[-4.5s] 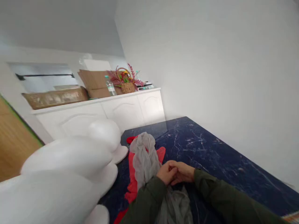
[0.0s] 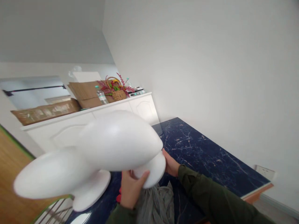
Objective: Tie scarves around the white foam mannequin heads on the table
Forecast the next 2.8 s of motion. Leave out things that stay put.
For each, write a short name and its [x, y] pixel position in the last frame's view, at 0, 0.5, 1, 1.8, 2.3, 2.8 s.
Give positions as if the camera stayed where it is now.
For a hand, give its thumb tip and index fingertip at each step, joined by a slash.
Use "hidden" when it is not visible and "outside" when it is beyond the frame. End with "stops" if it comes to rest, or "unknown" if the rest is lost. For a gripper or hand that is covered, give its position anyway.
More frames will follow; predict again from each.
white foam mannequin head: [125, 143] [157, 133] [172, 136] [166, 141] stops
gray scarf: [155, 204] [150, 184] [146, 186] [148, 193] [146, 188] [148, 188]
left hand: [146, 170]/[135, 161] [147, 168]/[137, 157] [131, 162]/[133, 159] [141, 163]/[145, 158] [137, 162]/[140, 158] [132, 162]/[134, 158]
right hand: [163, 150]/[153, 159] [176, 144]/[172, 145] [184, 153]/[183, 153] [159, 171]/[160, 173] [144, 164]/[141, 169] [149, 167]/[149, 164]

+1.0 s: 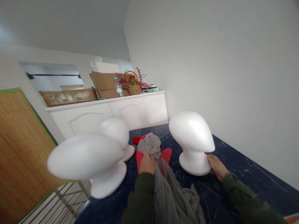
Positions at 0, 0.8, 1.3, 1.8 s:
gray scarf: [166, 184] [172, 192] [168, 186] [170, 186]
left hand: [150, 157]/[151, 154] [165, 159]/[167, 155] [161, 157]/[162, 154] [152, 157]/[154, 154]
right hand: [206, 156]/[203, 156] [186, 171]/[184, 172] [165, 161]/[161, 165] [174, 165]/[171, 161]

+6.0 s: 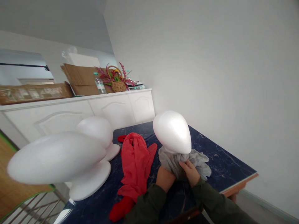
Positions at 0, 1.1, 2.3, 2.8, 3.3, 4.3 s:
white foam mannequin head: [172, 133] [172, 133] hidden hidden [175, 115] [177, 114]
gray scarf: [180, 163] [170, 171] hidden hidden [176, 129] [188, 135]
coral pink scarf: [135, 163] [135, 163] [135, 163] [135, 163] [135, 163] [136, 149]
right hand: [178, 163]/[177, 162] [189, 161]/[186, 161] unknown

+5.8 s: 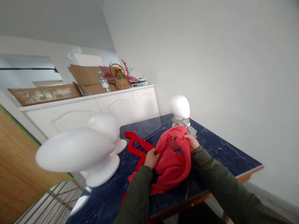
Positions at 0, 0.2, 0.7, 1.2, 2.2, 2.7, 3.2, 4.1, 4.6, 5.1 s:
white foam mannequin head: [78, 153] [78, 153] [78, 153] [78, 153] [94, 142] [102, 136] [164, 134] [177, 139] stops
coral pink scarf: [172, 159] [175, 151] [182, 160] [171, 189] [204, 169] [206, 173] [211, 174] [192, 202] [156, 198] [151, 190]
left hand: [162, 153]/[161, 149] [157, 143]/[162, 139] [182, 170]/[173, 149] [136, 169]/[153, 157] unknown
right hand: [183, 136]/[178, 136] [198, 125]/[193, 127] [184, 158]/[180, 138] [202, 174]/[186, 152] [201, 159]/[196, 150] [202, 158]/[197, 149] [208, 159]/[203, 149] [197, 183]/[186, 169] [189, 216]/[169, 190] outside

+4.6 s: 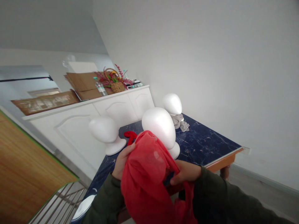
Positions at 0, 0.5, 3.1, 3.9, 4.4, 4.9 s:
coral pink scarf: [149, 177] [143, 170] [149, 159] [155, 170] [148, 166] [148, 163]
left hand: [136, 145]/[142, 145] [111, 139]/[112, 145] [147, 150]/[150, 146] [153, 164]/[155, 162] unknown
right hand: [173, 186]/[160, 171] [183, 223]/[157, 208] unknown

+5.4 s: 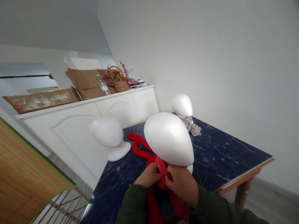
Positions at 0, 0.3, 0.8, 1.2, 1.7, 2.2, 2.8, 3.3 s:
white foam mannequin head: [169, 141] [169, 141] [167, 141] [162, 140] [198, 123] [199, 113] [202, 113] [202, 113]
coral pink scarf: [163, 173] [163, 171] [164, 174] [164, 173] [186, 145] [191, 129] stops
deep red scarf: [144, 154] [144, 154] [144, 154] [144, 154] [144, 154] [144, 154] [157, 151] [178, 149]
left hand: [167, 175]/[173, 165] [156, 165]/[155, 161] [159, 159]/[159, 151] [160, 157]/[159, 151] [157, 154]/[157, 149] [159, 156]/[157, 151] [154, 164]/[155, 156] [166, 172]/[171, 167]
right hand: [168, 177]/[170, 178] [174, 175]/[177, 177] [189, 165]/[188, 159] unknown

